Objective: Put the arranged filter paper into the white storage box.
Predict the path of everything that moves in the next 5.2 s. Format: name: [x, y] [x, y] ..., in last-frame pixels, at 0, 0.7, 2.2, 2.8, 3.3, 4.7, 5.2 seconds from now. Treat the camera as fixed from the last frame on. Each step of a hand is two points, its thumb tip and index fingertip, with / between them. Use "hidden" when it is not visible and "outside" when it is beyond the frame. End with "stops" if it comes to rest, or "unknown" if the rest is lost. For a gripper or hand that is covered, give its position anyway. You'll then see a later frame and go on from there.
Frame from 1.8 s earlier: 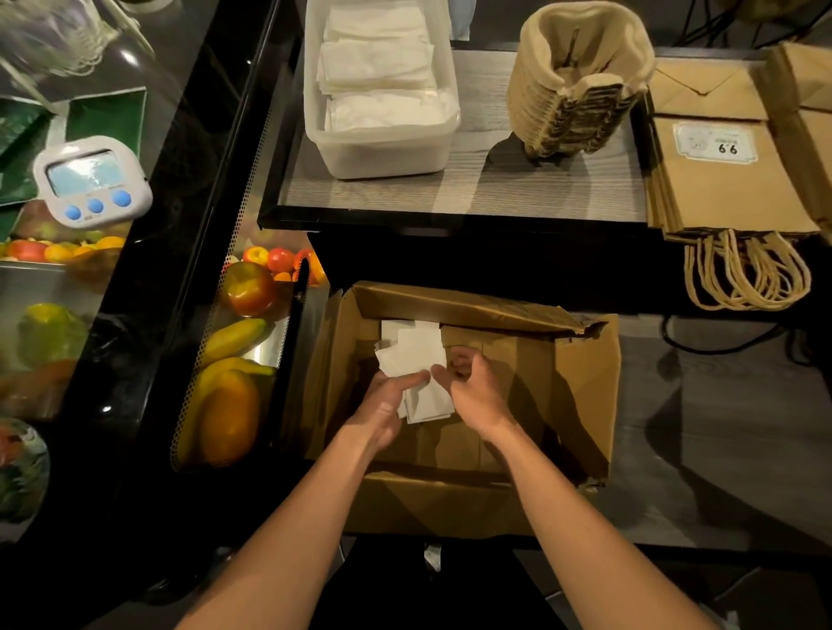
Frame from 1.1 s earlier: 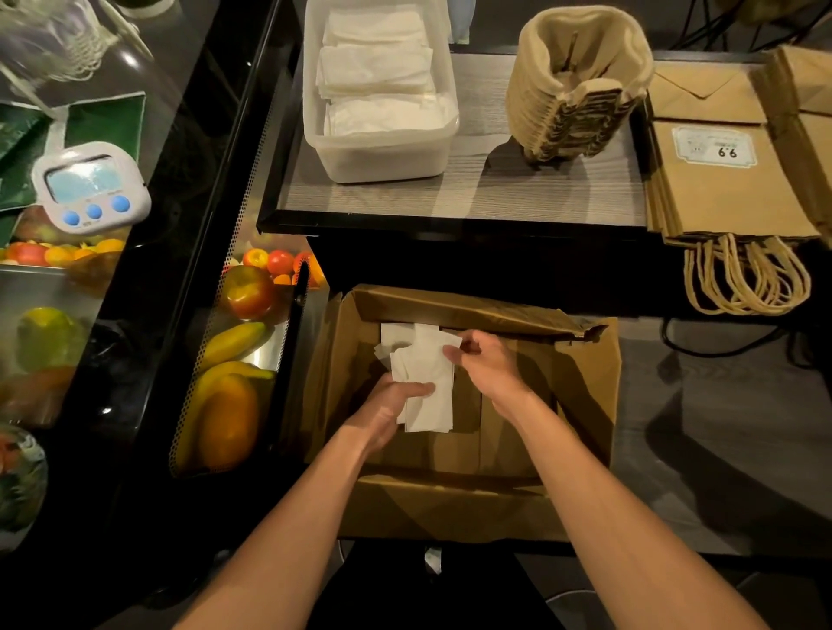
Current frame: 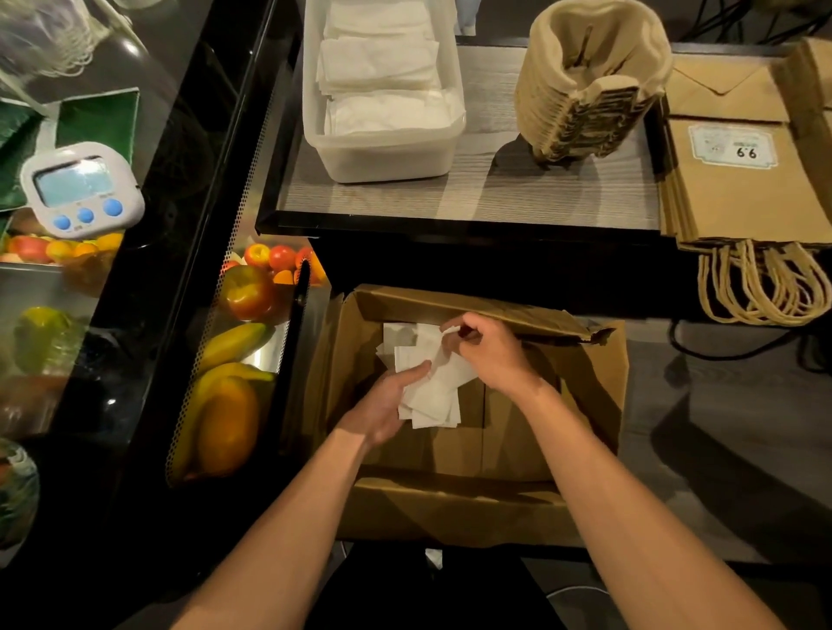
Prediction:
stack of white filter papers: [430, 378] [426, 371] [397, 382] [400, 381] [413, 379] [486, 325] [501, 340]
left hand: [432, 362]/[439, 361] [413, 356]/[430, 357] [386, 386]/[385, 383] [388, 383]/[389, 387] [401, 380]/[406, 381] [473, 322]/[468, 306] [491, 336]/[466, 309]
right hand: [447, 334]/[442, 329] [445, 366]/[456, 355] [424, 364]/[428, 359] [417, 371]/[430, 368] [434, 360]/[444, 346] [498, 336]/[526, 309] [516, 353]/[526, 310]

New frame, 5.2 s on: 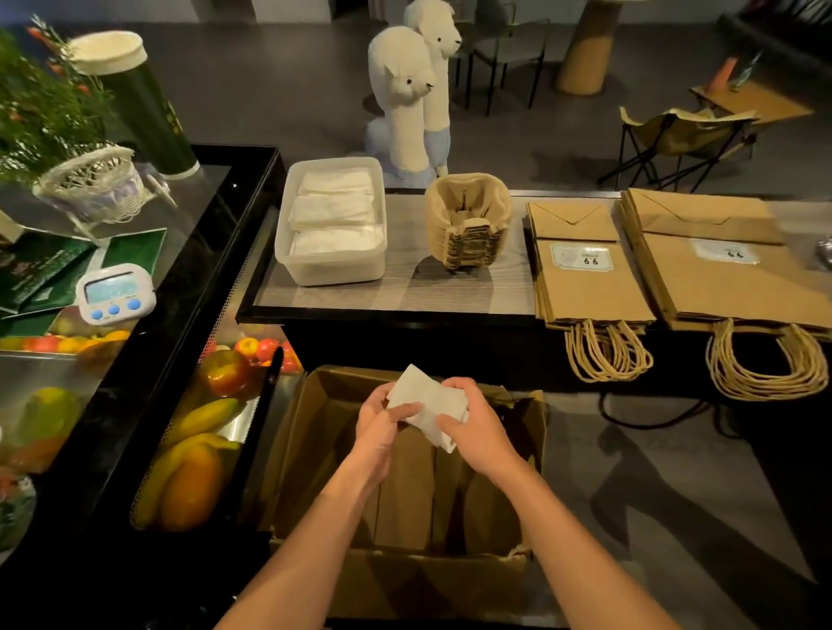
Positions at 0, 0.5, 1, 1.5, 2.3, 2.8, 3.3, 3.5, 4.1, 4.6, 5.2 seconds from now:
stack of white filter papers: [428, 404] [444, 289] [458, 275] [454, 274] [461, 274] [457, 275] [394, 234] [347, 209] [330, 212] [329, 199] [334, 206]
left hand: [421, 402]/[403, 381] [441, 304]/[435, 279] [444, 292]/[441, 259] [453, 288]/[443, 255] [445, 281]/[441, 264] [439, 280]/[431, 262] [374, 240]/[353, 209] [324, 209]/[296, 176] [318, 230]/[323, 214] [321, 212]/[322, 188] [335, 208]/[342, 216]
right hand: [439, 414]/[444, 378] [465, 301]/[462, 264] [467, 290]/[485, 251] [458, 297]/[471, 259] [476, 289]/[481, 267] [473, 290]/[478, 271] [416, 239]/[431, 207] [373, 211]/[391, 164] [342, 222]/[343, 201] [346, 209]/[342, 183] [343, 220]/[342, 207]

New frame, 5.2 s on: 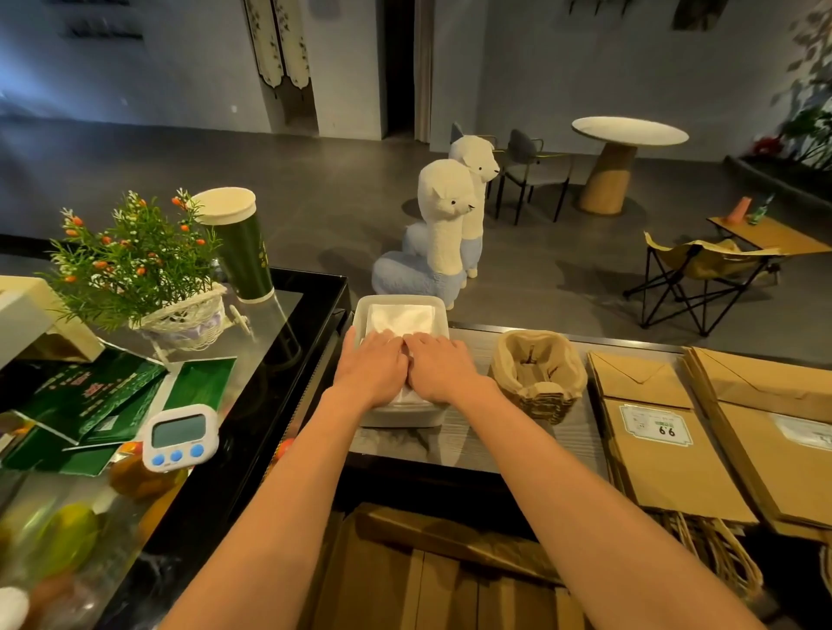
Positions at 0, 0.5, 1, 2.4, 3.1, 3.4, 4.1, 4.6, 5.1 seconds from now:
stack of narrow brown paper bags: [660, 434] [660, 434] [660, 434] [660, 434] [660, 434] [660, 434] [660, 434] [640, 429] [630, 421]
left hand: [401, 349]/[404, 353] [454, 331]/[455, 317] [521, 355]/[518, 337] [494, 344]/[478, 319] [406, 369]/[399, 342] [408, 353]/[404, 336] [613, 393]/[613, 370] [639, 431]/[638, 434] [636, 425]/[641, 397]
right hand: [408, 362]/[406, 346] [474, 337]/[469, 320] [544, 347]/[544, 338] [528, 344]/[542, 314] [404, 353]/[405, 332] [427, 352]/[426, 324] [630, 380]/[640, 353] [686, 432]/[708, 415] [667, 437]/[656, 405]

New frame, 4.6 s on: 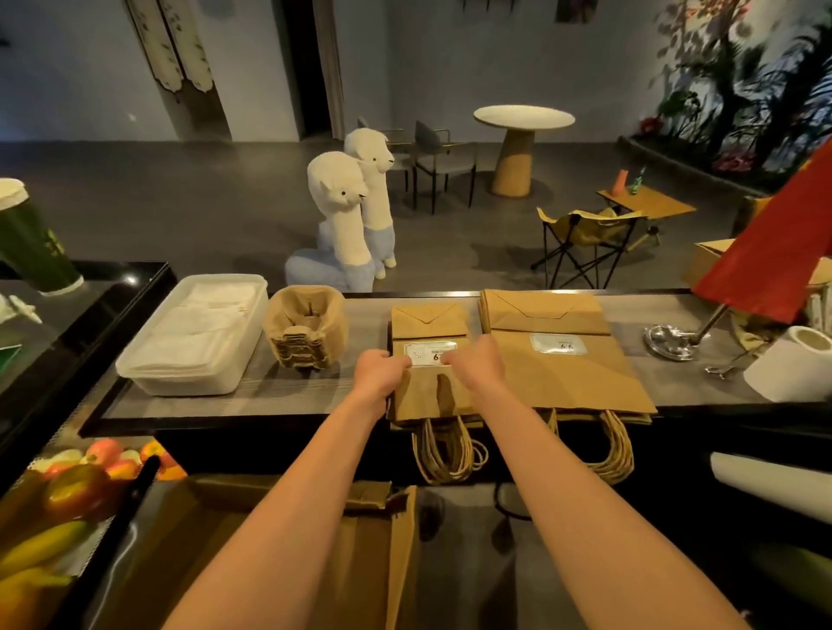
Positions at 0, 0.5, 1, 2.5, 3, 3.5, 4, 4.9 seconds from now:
stack of wide brown paper bags: [563, 353] [563, 353] [563, 353] [552, 361] stops
left hand: [407, 358]/[410, 362] [403, 353]/[408, 329] [398, 355]/[392, 327] [508, 353]/[489, 327] [504, 353]/[491, 321] [510, 356]/[492, 331] [527, 351]/[514, 337] [397, 374]/[403, 372]
right hand: [445, 353]/[472, 338] [433, 360]/[425, 335] [440, 361]/[434, 338] [586, 361]/[609, 347] [583, 361]/[602, 329] [585, 356]/[582, 348] [545, 350]/[547, 341] [419, 371]/[422, 384]

